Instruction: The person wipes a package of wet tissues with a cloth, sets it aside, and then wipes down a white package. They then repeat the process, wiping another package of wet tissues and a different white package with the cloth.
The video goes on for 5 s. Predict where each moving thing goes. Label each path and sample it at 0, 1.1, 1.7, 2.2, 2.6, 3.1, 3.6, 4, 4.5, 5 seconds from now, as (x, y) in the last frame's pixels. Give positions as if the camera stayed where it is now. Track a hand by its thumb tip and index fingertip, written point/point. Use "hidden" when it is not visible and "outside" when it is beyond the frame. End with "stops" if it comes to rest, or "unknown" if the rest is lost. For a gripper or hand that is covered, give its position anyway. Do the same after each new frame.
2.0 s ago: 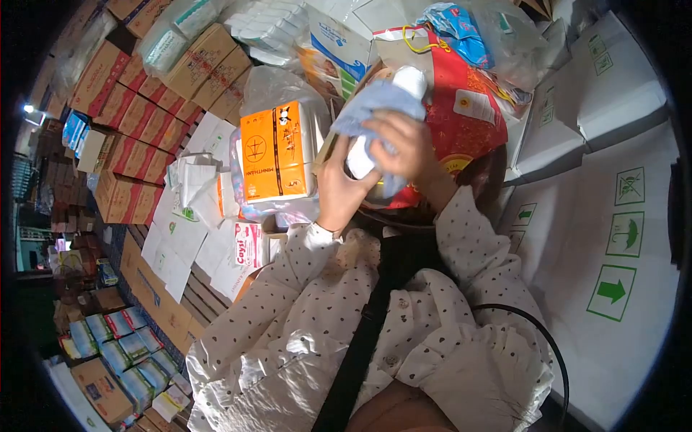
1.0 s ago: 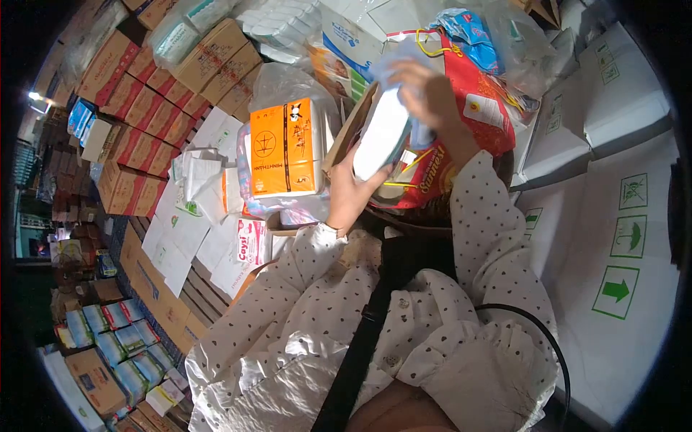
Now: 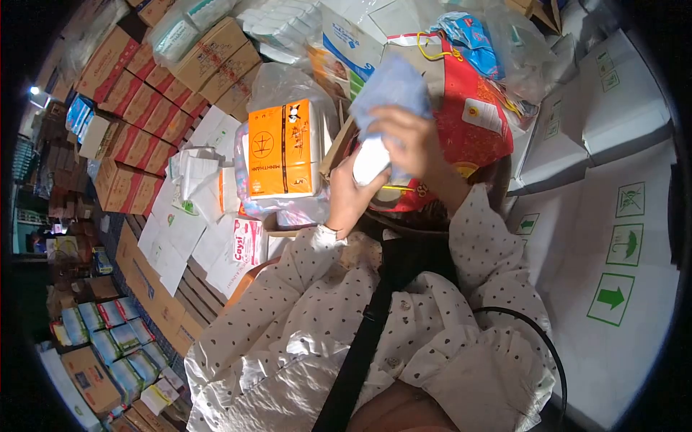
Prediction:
light blue cloth: (391, 99) (382, 133) (415, 99) (391, 109) (365, 140) (384, 101) (394, 101) (448, 114) (436, 188) (438, 179)
teal and white tissue pack: (387, 130) (388, 130) (389, 127) (387, 129) (391, 126) (385, 126) (384, 124) (383, 108) (366, 112) (364, 147)
left hand: (384, 173)/(373, 153) (380, 179)/(371, 166) (389, 170)/(375, 146) (390, 168)/(375, 145) (384, 173)/(373, 158) (386, 166)/(373, 146) (388, 161)/(376, 142) (383, 150)/(366, 130) (393, 187)/(414, 139) (299, 161)/(287, 162)
right hand: (387, 136)/(374, 129) (375, 175)/(365, 171) (417, 87)/(412, 80) (418, 76)/(415, 57) (363, 158)/(360, 142) (386, 115)/(376, 106) (393, 100)/(385, 91) (468, 91)/(459, 85) (453, 127)/(432, 116) (429, 140)/(425, 144)

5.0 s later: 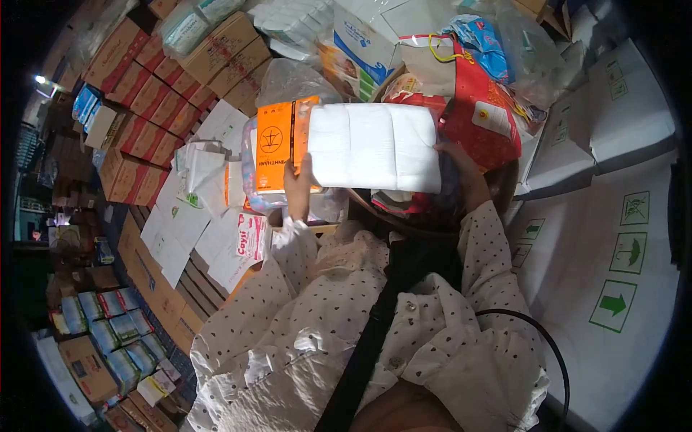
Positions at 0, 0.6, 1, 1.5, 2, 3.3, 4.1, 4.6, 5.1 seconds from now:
light blue cloth: (447, 181) (361, 153) (430, 141) (366, 141) (427, 123) (400, 140) (449, 142) (411, 145) (478, 165)
teal and white tissue pack: (374, 147) (378, 144) (377, 144) (381, 144) (382, 143) (392, 159) (399, 170) (401, 171) (382, 165)
left hand: (308, 159)/(295, 159) (320, 146)/(317, 152) (324, 147)/(318, 149) (321, 151)/(317, 153) (321, 155)/(319, 155) (342, 167)/(325, 141) (361, 181)/(343, 152) (366, 186)/(345, 159) (329, 176)/(308, 164)
right hand: (439, 143)/(435, 146) (346, 169)/(339, 145) (416, 134)/(422, 117) (346, 160)/(332, 139) (412, 116)/(411, 101) (364, 133)/(365, 123) (438, 131)/(437, 126) (400, 155)/(396, 136) (496, 144)/(493, 139)

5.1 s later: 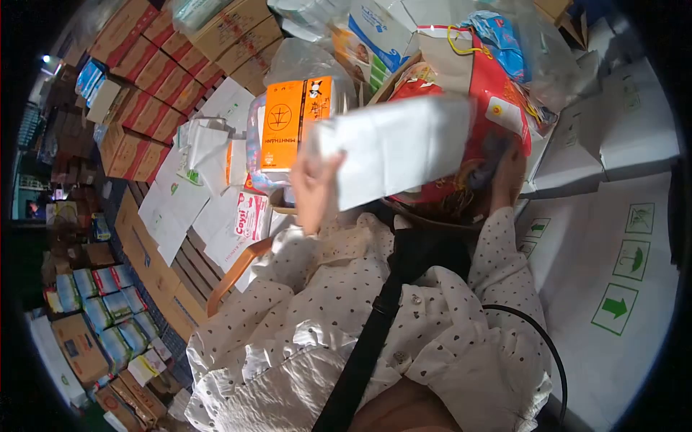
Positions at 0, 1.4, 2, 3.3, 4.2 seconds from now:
light blue cloth: (489, 160) (525, 147) hidden hidden (582, 80)
left hand: (338, 156)/(316, 143) (317, 226)/(313, 219) (394, 139)/(388, 135) (416, 113)/(410, 109) (385, 186)/(393, 169)
right hand: (509, 140)/(506, 136) (546, 117)/(543, 119) (543, 58)/(546, 58) (550, 46)/(553, 48) (603, 81)/(605, 93)

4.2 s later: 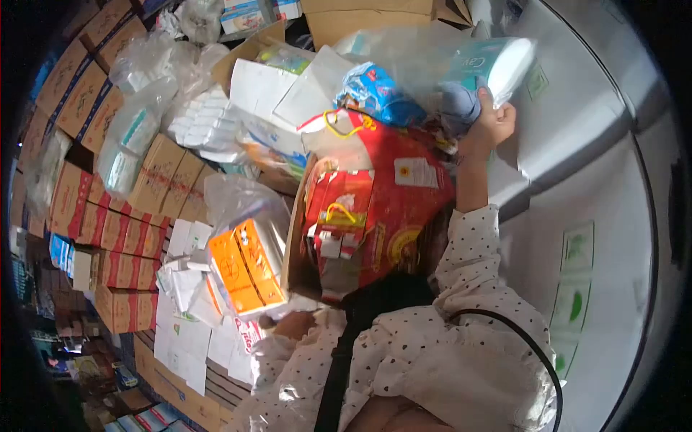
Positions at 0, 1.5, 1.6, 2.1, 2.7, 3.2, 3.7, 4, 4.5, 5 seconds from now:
light blue cloth: (458, 106) (389, 241) (391, 269) (349, 264) (314, 279) (288, 286) (315, 237) (326, 228) (284, 272) (284, 253)
teal and white tissue pack: (489, 69) (327, 233) (324, 250) (299, 275) (302, 274) (301, 274) (302, 281) (302, 278) (303, 277) (306, 284)
left hand: (323, 310)/(323, 293) (312, 347)/(337, 333) (283, 320)/(313, 304) (288, 310)/(288, 295) (295, 312)/(289, 297) (295, 313)/(289, 299) (296, 317)/(290, 301) (296, 315)/(293, 301) (292, 315)/(290, 301) (303, 322)/(284, 298)
right hand: (482, 89)/(490, 99) (380, 212)/(375, 199) (381, 235)/(377, 221) (347, 246)/(347, 238) (298, 292)/(284, 282) (276, 298)/(258, 286) (303, 244)/(290, 225) (316, 237)/(310, 216) (268, 288)/(252, 279) (280, 252)/(271, 240)

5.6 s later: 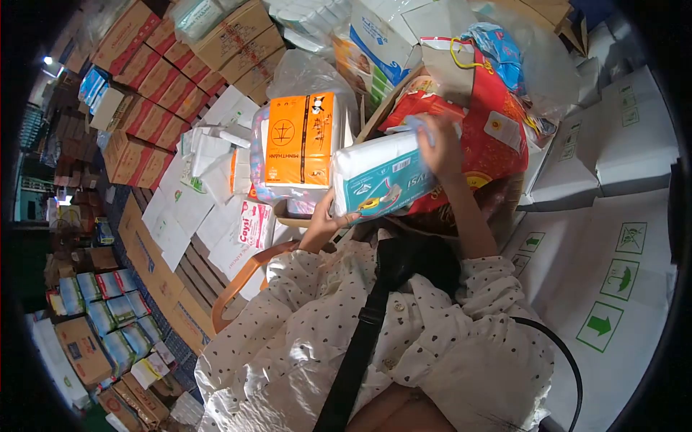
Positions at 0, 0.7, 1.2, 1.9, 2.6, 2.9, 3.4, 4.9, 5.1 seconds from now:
light blue cloth: (427, 130) (381, 152) (447, 135) (399, 135) (385, 157) (398, 136) (416, 139) (399, 158) (410, 113)
teal and white tissue pack: (391, 173) (394, 172) (396, 174) (391, 174) (393, 172) (386, 176) (389, 176) (401, 144) (392, 142)
left hand: (357, 216)/(350, 187) (363, 187)/(341, 143) (371, 196)/(356, 161) (364, 189)/(345, 150) (358, 187)/(337, 151) (361, 191)/(343, 156) (364, 194)/(346, 158) (379, 182)/(358, 164) (376, 181)/(355, 163)
right hand: (419, 129)/(417, 118) (355, 144)/(350, 131) (443, 129)/(442, 119) (388, 137)/(382, 125) (341, 151)/(334, 140) (384, 133)/(381, 126) (392, 135)/(389, 126) (366, 158)/(360, 141) (401, 120)/(399, 107)

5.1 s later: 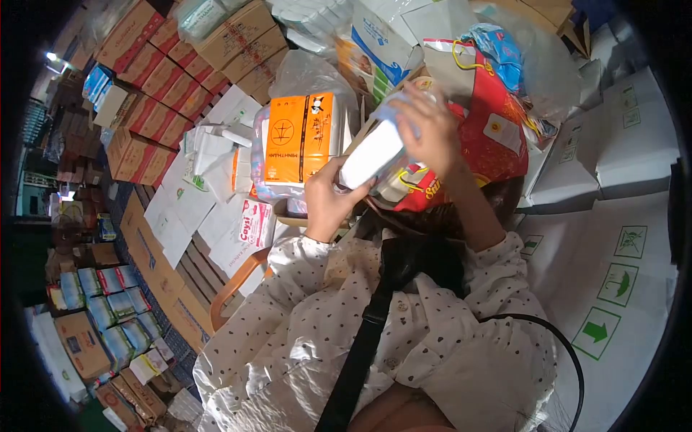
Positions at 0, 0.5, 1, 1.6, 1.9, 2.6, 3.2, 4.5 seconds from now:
light blue cloth: (405, 113) (395, 156) (406, 102) (421, 110) (394, 138) (418, 111) (426, 109) (378, 137)
teal and white tissue pack: (387, 143) (393, 137) (382, 136) (381, 137) (392, 129) (398, 135) (397, 139) (388, 132)
left hand: (370, 181)/(351, 163) (366, 178)/(346, 163) (370, 175)/(349, 157) (372, 181)/(354, 162) (373, 174)/(355, 159) (387, 176)/(367, 156) (387, 181)/(367, 160) (372, 179)/(359, 163)
right hand: (396, 120)/(394, 107) (360, 174)/(343, 153) (395, 112)/(385, 96) (415, 95)/(406, 81) (377, 151)/(362, 132) (405, 123)/(393, 108) (407, 115)/(397, 101) (377, 145)/(363, 133)

